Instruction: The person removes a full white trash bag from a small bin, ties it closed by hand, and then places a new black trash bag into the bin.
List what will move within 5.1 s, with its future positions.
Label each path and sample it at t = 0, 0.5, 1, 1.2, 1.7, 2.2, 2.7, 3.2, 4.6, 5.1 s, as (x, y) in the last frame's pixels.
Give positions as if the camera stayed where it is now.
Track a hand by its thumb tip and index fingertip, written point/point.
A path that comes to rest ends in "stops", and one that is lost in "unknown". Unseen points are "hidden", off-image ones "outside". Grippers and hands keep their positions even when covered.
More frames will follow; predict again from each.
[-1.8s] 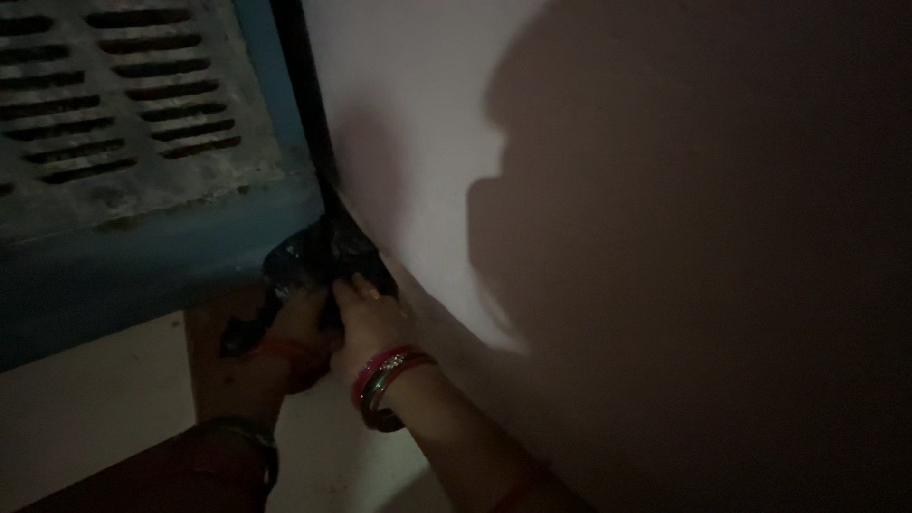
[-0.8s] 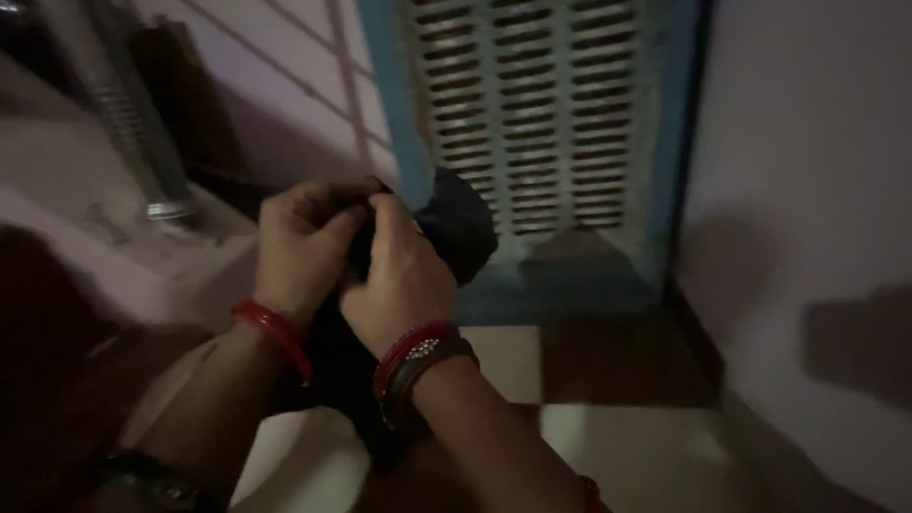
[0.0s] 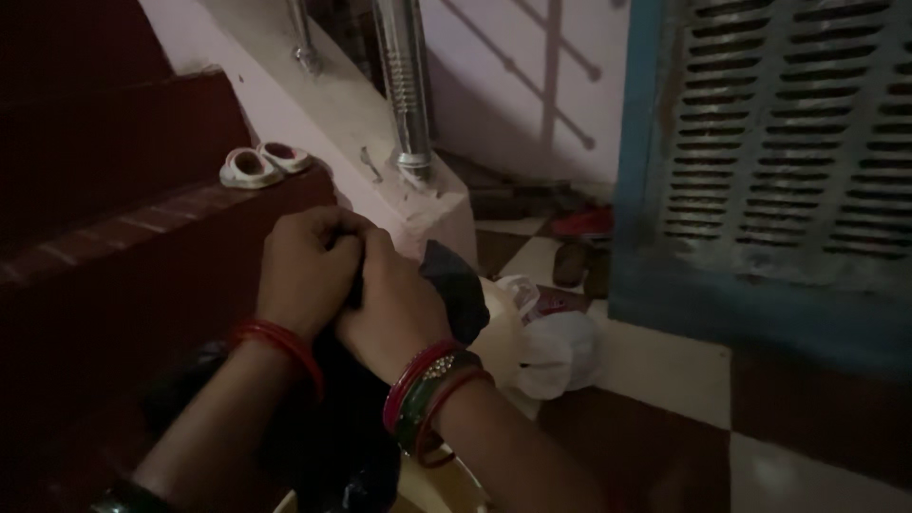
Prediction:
black plastic trash bag: (342, 382) (307, 463) outside outside outside outside outside outside outside outside
left hand: (354, 240)/(366, 226) (319, 296)/(330, 292) (313, 393)/(322, 374) (289, 411)/(295, 384) (301, 432)/(300, 422) (320, 446)/(323, 444) (330, 478)/(332, 468) outside/(355, 500) (376, 436)/(374, 414) (361, 479)/(363, 454)
right hand: (344, 310)/(362, 235) (280, 370)/(312, 282) (289, 460)/(316, 395) (272, 479)/(301, 421) (311, 481)/(315, 441) (323, 507)/(321, 440) outside/(336, 461) outside/(380, 510) (395, 454)/(397, 422) (380, 501)/(379, 465)

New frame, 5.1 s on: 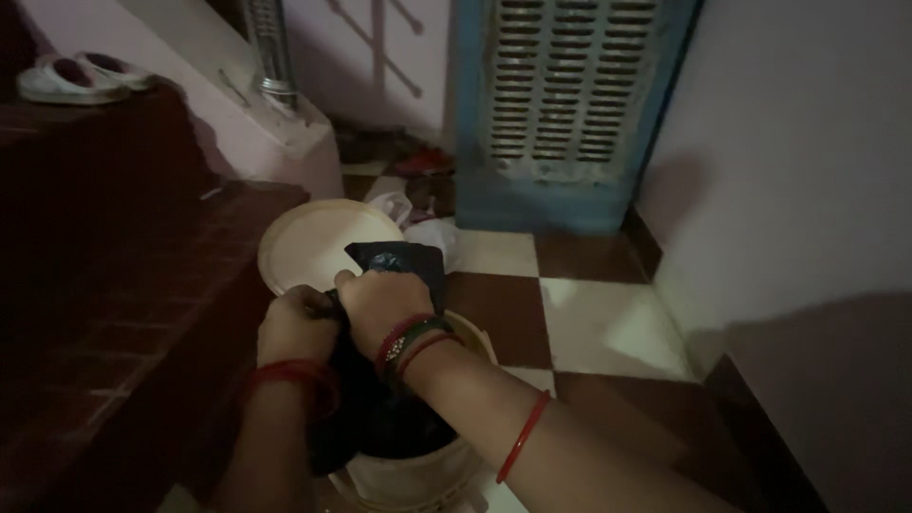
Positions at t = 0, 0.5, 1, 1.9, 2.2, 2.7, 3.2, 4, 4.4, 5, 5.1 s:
black plastic trash bag: (368, 388) (394, 356) (422, 353) (429, 352) (422, 354) (405, 360) (393, 412) (352, 372) (344, 340) (331, 357) (331, 373)
left hand: (337, 311)/(328, 302) (359, 290)/(348, 296) (385, 291)/(382, 292) (426, 387)/(412, 357) (398, 375)/(395, 353) (359, 389)/(349, 373) (346, 407)/(352, 397) (256, 275)/(251, 284) (255, 274)/(276, 289) (285, 270)/(263, 268) (313, 267)/(299, 260)
right hand: (364, 307)/(353, 292) (386, 324)/(382, 297) (423, 334)/(407, 291) (455, 413)/(441, 365) (453, 403)/(440, 369) (430, 427)/(409, 405) (409, 439)/(409, 413) (368, 305)/(380, 298) (406, 244)/(394, 263) (379, 318)/(423, 228) (343, 332)/(384, 225)

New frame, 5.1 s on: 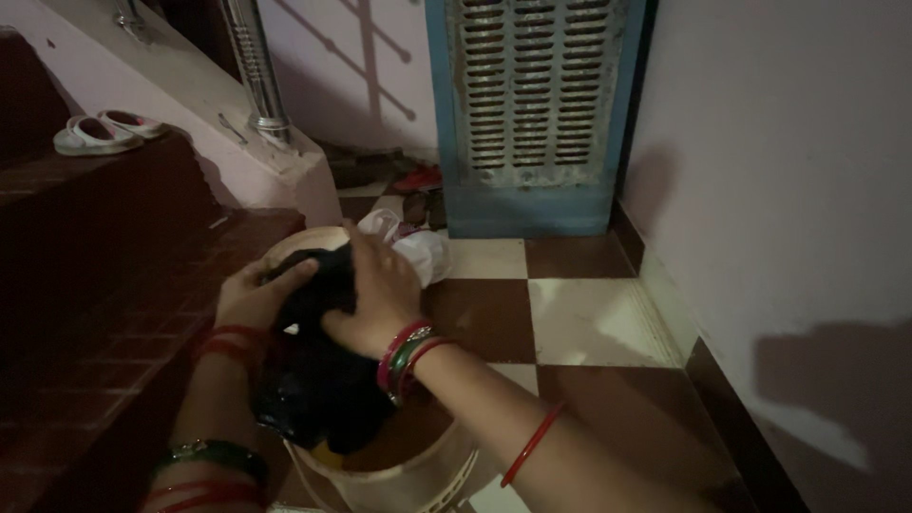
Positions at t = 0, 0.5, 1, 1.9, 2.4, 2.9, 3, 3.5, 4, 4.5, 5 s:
black plastic trash bag: (325, 353) (343, 357) (345, 354) (382, 370) (361, 388) (361, 380) (372, 372) (368, 385) (372, 384) stops
left hand: (307, 265)/(297, 262) (344, 308)/(332, 280) (280, 296)/(282, 273) (330, 383)/(337, 376) (316, 397)/(320, 388) (303, 400)/(304, 388) (295, 404)/(295, 391) (281, 447)/(278, 448) (291, 463)/(289, 464) (281, 400)/(278, 398) (366, 422)/(371, 418)
right hand: (332, 314)/(362, 223) (364, 264)/(369, 263) (378, 299)/(396, 284) (438, 275)/(454, 262) (405, 404)/(394, 388) (375, 427)/(367, 385) (337, 446)/(335, 408) (331, 490)/(328, 423) (350, 462)/(332, 429) (344, 473)/(341, 463) (373, 453)/(373, 429)

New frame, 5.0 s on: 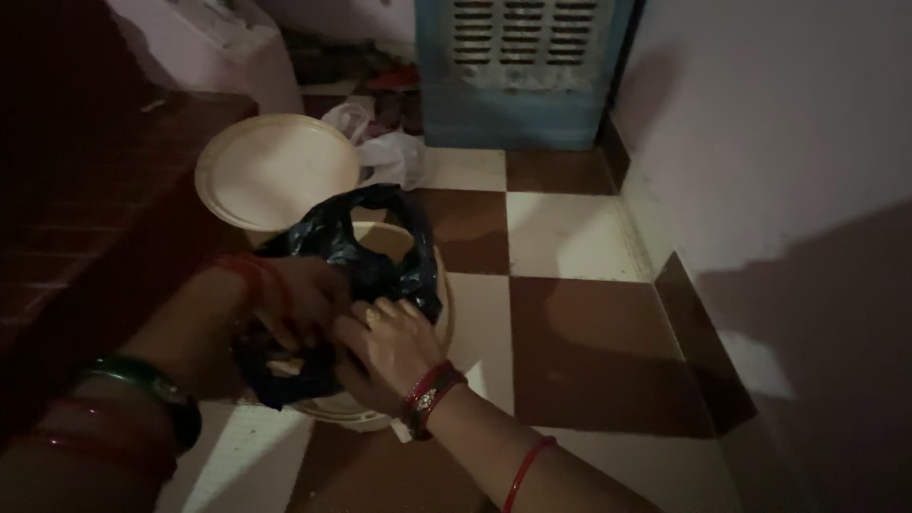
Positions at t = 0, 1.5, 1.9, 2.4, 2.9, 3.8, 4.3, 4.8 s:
black plastic trash bag: (345, 292) (357, 299) (370, 323) (374, 327) (392, 340) (390, 340) (368, 346) (375, 333)
cream pedal bin with hinged lid: (353, 328) (353, 328) (353, 328) (370, 346) (362, 354) (355, 341) (366, 346) (357, 336)
left hand: (334, 328)/(340, 324) (401, 414)/(407, 411) (391, 357)/(397, 364) (402, 257)/(401, 227) (393, 269)/(388, 248) (382, 235)/(377, 236) (334, 251)/(325, 241) (287, 265)/(280, 259)
right hand: (340, 358)/(339, 335) (415, 328)/(411, 272) (417, 320)/(412, 278) (420, 350)/(416, 288) (418, 310)/(451, 255) (450, 275)/(456, 284) (354, 278)/(354, 237) (308, 316)/(303, 278)

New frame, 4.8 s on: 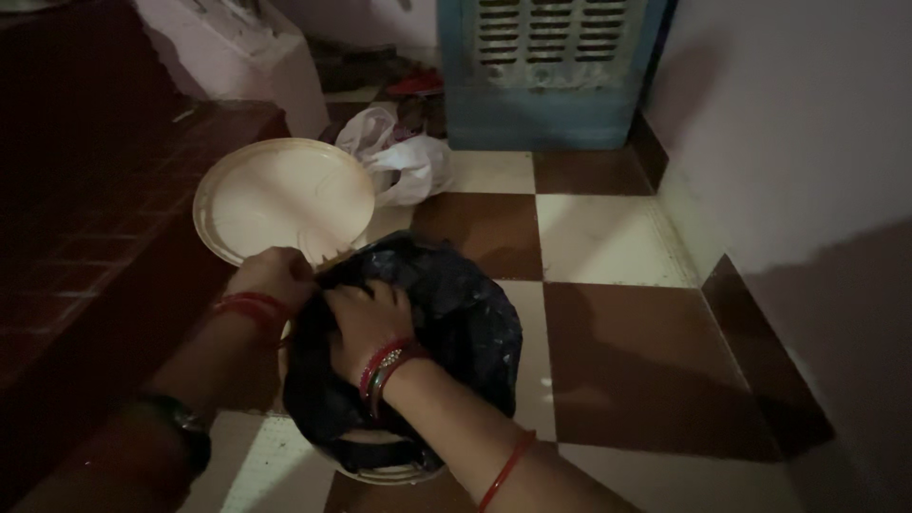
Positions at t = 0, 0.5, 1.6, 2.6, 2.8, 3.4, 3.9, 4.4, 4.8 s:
black plastic trash bag: (402, 353) (396, 353) (399, 342) (394, 336) (390, 339) (387, 327) (380, 340) (383, 342) (380, 349)
left hand: (309, 281)/(303, 274) (293, 288)/(292, 288) (276, 336)/(303, 360) (282, 318)/(280, 328) (275, 320)/(279, 329) (262, 313)/(274, 332) (271, 340)/(286, 352) (275, 349)/(275, 346) (274, 304)/(283, 313)
right hand: (332, 338)/(327, 296) (298, 365)/(318, 306) (267, 419)/(306, 375) (300, 447)/(312, 427) (322, 458)/(332, 440) (348, 420)/(343, 410) (333, 472)/(337, 479) (315, 437)/(323, 402) (329, 452)/(339, 423)

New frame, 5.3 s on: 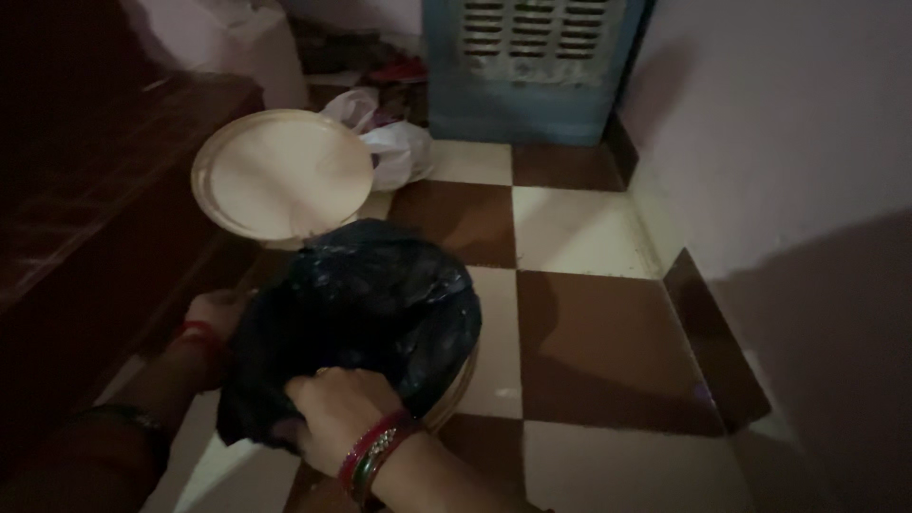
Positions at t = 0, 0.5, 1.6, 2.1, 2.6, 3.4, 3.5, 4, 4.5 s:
black plastic trash bag: (353, 335) (349, 349) (326, 351) (304, 351) (315, 335) (323, 359) (318, 365) (321, 360) (328, 363)
cream pedal bin with hinged lid: (361, 345) (364, 360) (332, 360) (312, 362) (323, 350) (322, 372) stops
left hand: (255, 290)/(247, 295) (359, 275)/(359, 262) (351, 249)/(360, 236) (387, 290)/(373, 280) (420, 354)/(416, 308) (350, 340)/(353, 321) (340, 357)/(347, 334) (322, 363)/(335, 339) (323, 380)/(332, 364)
right hand: (296, 422)/(309, 413) (389, 317)/(405, 303) (401, 312)/(429, 261) (430, 286)/(433, 295) (444, 325)/(431, 342) (342, 323)/(333, 317) (347, 352)/(342, 333) (382, 415)/(376, 392) (380, 406)/(379, 379)

